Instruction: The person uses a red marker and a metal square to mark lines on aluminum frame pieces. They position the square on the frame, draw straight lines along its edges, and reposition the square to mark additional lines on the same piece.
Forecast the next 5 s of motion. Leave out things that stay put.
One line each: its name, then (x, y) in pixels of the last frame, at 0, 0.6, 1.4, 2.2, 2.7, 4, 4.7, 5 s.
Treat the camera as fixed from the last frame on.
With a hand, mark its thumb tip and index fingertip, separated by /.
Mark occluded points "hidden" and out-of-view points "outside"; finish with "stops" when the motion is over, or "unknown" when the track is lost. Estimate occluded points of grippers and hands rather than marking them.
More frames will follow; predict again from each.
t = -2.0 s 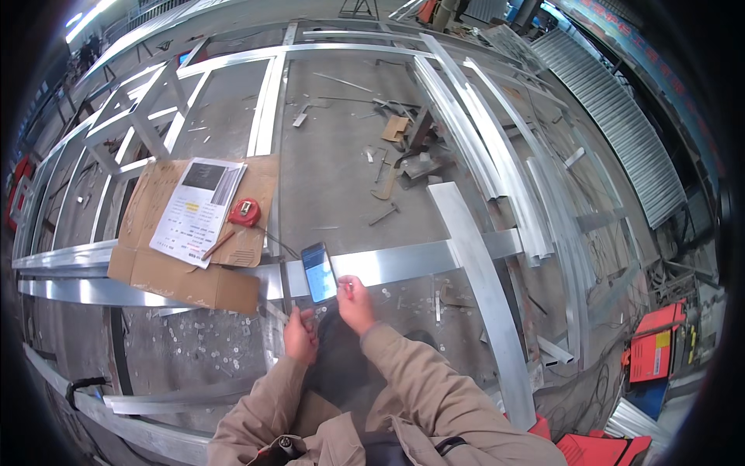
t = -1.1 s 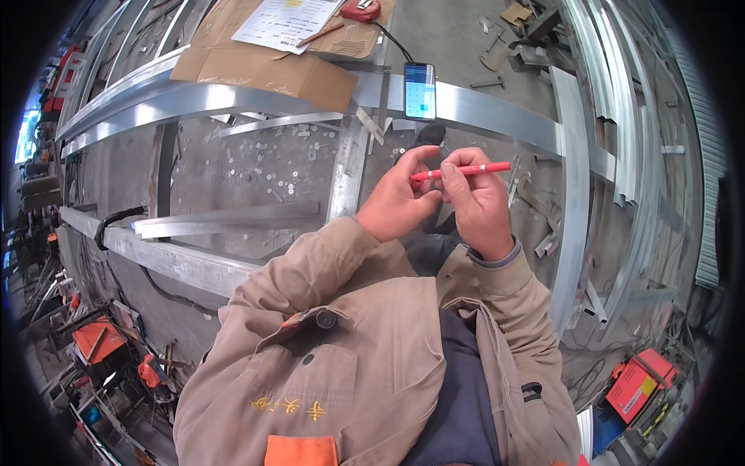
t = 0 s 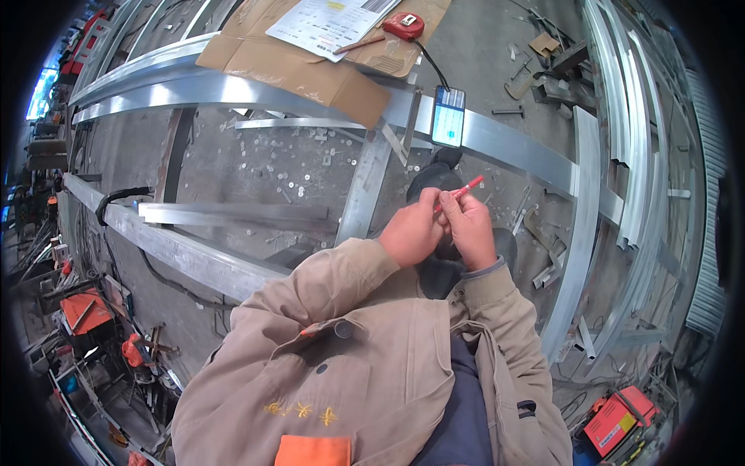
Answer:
red marker pen: (459, 193) (428, 106) stops
reddish carpenter pencil: (359, 44) (359, 44) (355, 46) (505, 253) (508, 261) hidden hidden hidden
triangular metal square: (400, 135) (400, 135) (400, 135) (400, 135) (400, 135) (326, 212) (591, 233) (594, 161)
left hand: (441, 213)/(434, 195) (429, 116)/(414, 128) (343, 51)/(339, 50) (481, 250)/(472, 252) (372, 171)/(365, 180) (304, 256)/(308, 254) (536, 266)/(542, 249) (551, 195)/(547, 189)
right hand: (439, 193)/(438, 198) (478, 207)/(469, 211) (482, 212)/(475, 215) (531, 250)/(514, 241) (520, 255)/(513, 259) (519, 254)/(504, 253) (555, 244)/(561, 246) (574, 193)/(583, 189)

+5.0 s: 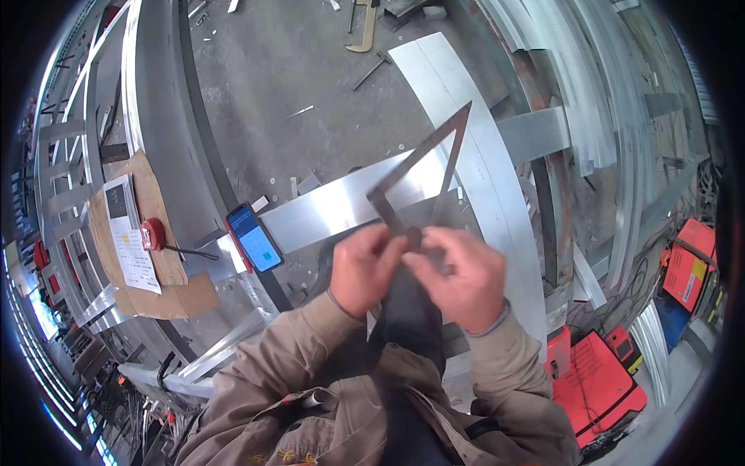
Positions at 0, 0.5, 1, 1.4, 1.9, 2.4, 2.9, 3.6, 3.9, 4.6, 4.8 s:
triangular metal square: (421, 181) (417, 67) (429, 73) (424, 70) (448, 100) (447, 102) stops
left hand: (400, 246)/(392, 239) (394, 85)/(392, 99) (408, 98)/(405, 112) (402, 97)/(401, 111) (428, 132)/(421, 143) (428, 133)/(422, 141) (426, 128)/(423, 136) stops
right hand: (409, 257)/(429, 232) (472, 219)/(525, 182) stops

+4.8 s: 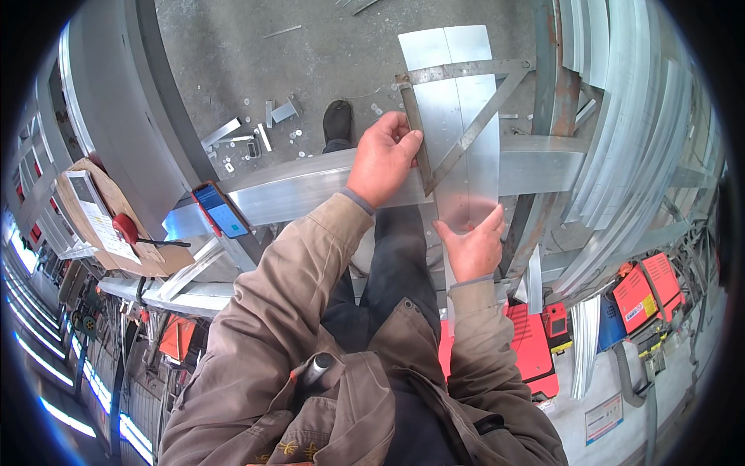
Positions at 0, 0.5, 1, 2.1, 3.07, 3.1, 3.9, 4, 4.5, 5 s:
left hand: (419, 133)/(415, 135) (427, 154)/(418, 122) (446, 203)/(474, 164) (356, 239)/(350, 174) (315, 242)/(296, 185) (316, 241)/(297, 184) (332, 245)/(308, 192) (335, 250)/(311, 197) (366, 229)/(341, 192) (441, 102)/(415, 98)
right hand: (438, 225)/(501, 206) (435, 222)/(500, 204) (434, 225)/(500, 206) (452, 229)/(478, 215) (422, 234)/(434, 228) (423, 234)/(434, 228) (435, 239)/(446, 228) (437, 240)/(447, 229) (505, 214)/(477, 223) (538, 141)/(520, 128)

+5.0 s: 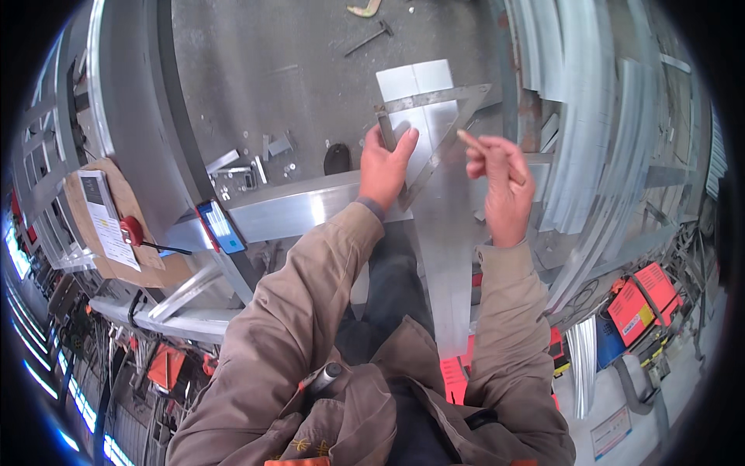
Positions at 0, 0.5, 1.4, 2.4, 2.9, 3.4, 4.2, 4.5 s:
reddish carpenter pencil: (480, 147) (431, 105) (439, 95) (469, 92) (411, 104) (522, 108) (501, 158) (502, 157)
triangular metal square: (426, 134) (415, 140) (418, 137) (424, 135) (402, 142) (427, 135) (433, 171) (432, 171)
left hand: (413, 128)/(393, 127) (401, 127)/(407, 142) (403, 127)/(409, 141) (403, 128)/(407, 142) (397, 126)/(407, 136) (399, 129)/(398, 152) (400, 176)/(393, 180) (400, 174)/(393, 175)
right hand: (493, 147)/(479, 141) (412, 102)/(413, 99) (421, 97)/(425, 91) (453, 90)/(455, 87) (398, 103)/(402, 98) (508, 101)/(508, 94) (479, 149)/(491, 144) (479, 148)/(490, 143)

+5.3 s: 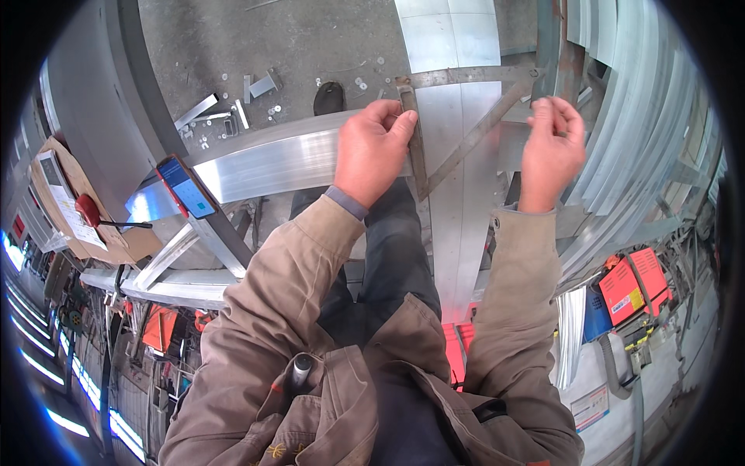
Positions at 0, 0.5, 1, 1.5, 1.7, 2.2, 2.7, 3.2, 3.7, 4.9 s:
reddish carpenter pencil: (549, 119) (491, 83) (484, 84) (489, 88) (486, 88) (509, 84) (494, 82) (467, 84) (567, 106) (522, 153)
triangular metal square: (454, 118) (448, 119) (448, 118) (448, 119) (448, 118) (453, 120) (450, 121) (434, 126) (453, 117) (456, 145)
left hand: (412, 115)/(398, 112) (414, 115)/(405, 117) (418, 117)/(407, 117) (417, 119)/(406, 118) (418, 120)/(407, 120) (417, 120)/(405, 121) (415, 119)/(406, 121) (414, 117)/(405, 121) (413, 115)/(402, 120) (419, 144)/(408, 150)
right hand: (538, 99)/(545, 99) (481, 69)/(472, 70) (467, 69)/(468, 72) (472, 77)/(476, 73) (472, 77)/(473, 76) (494, 72)/(496, 73) (479, 70)/(481, 73) (448, 72)/(451, 74) (567, 95)/(558, 89) (496, 142)/(512, 137)

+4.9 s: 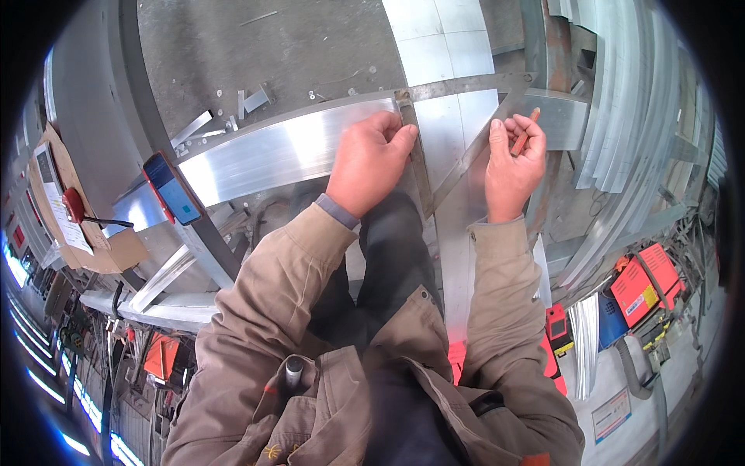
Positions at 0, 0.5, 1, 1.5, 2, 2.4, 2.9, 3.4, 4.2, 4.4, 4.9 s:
reddish carpenter pencil: (525, 133) (527, 151) (526, 149) (526, 151) (530, 139) (469, 113) (457, 111) (530, 102) (525, 179) (522, 196) (520, 196)
triangular metal square: (454, 128) (459, 147) (458, 148) (458, 149) (458, 149) (455, 154) (448, 157) (464, 150) (476, 119) (458, 171) (462, 189)
left hand: (414, 130)/(404, 139) (420, 149)/(409, 160) (415, 151)/(405, 157) (419, 149)/(407, 159) (426, 148)/(409, 156) (431, 151)/(413, 154) (431, 149)/(413, 153) (432, 149)/(413, 152) (423, 154)/(411, 150) (428, 169)/(415, 180) (430, 189)/(417, 198)
right hand: (496, 123)/(512, 118) (501, 144)/(516, 136) (499, 143)/(514, 134) (500, 145)/(517, 132) (535, 139)/(518, 111) (460, 103)/(454, 106) (445, 103)/(448, 106) (520, 92)/(519, 100) (416, 187)/(417, 168) (508, 196)/(510, 178) (497, 191)/(511, 181)

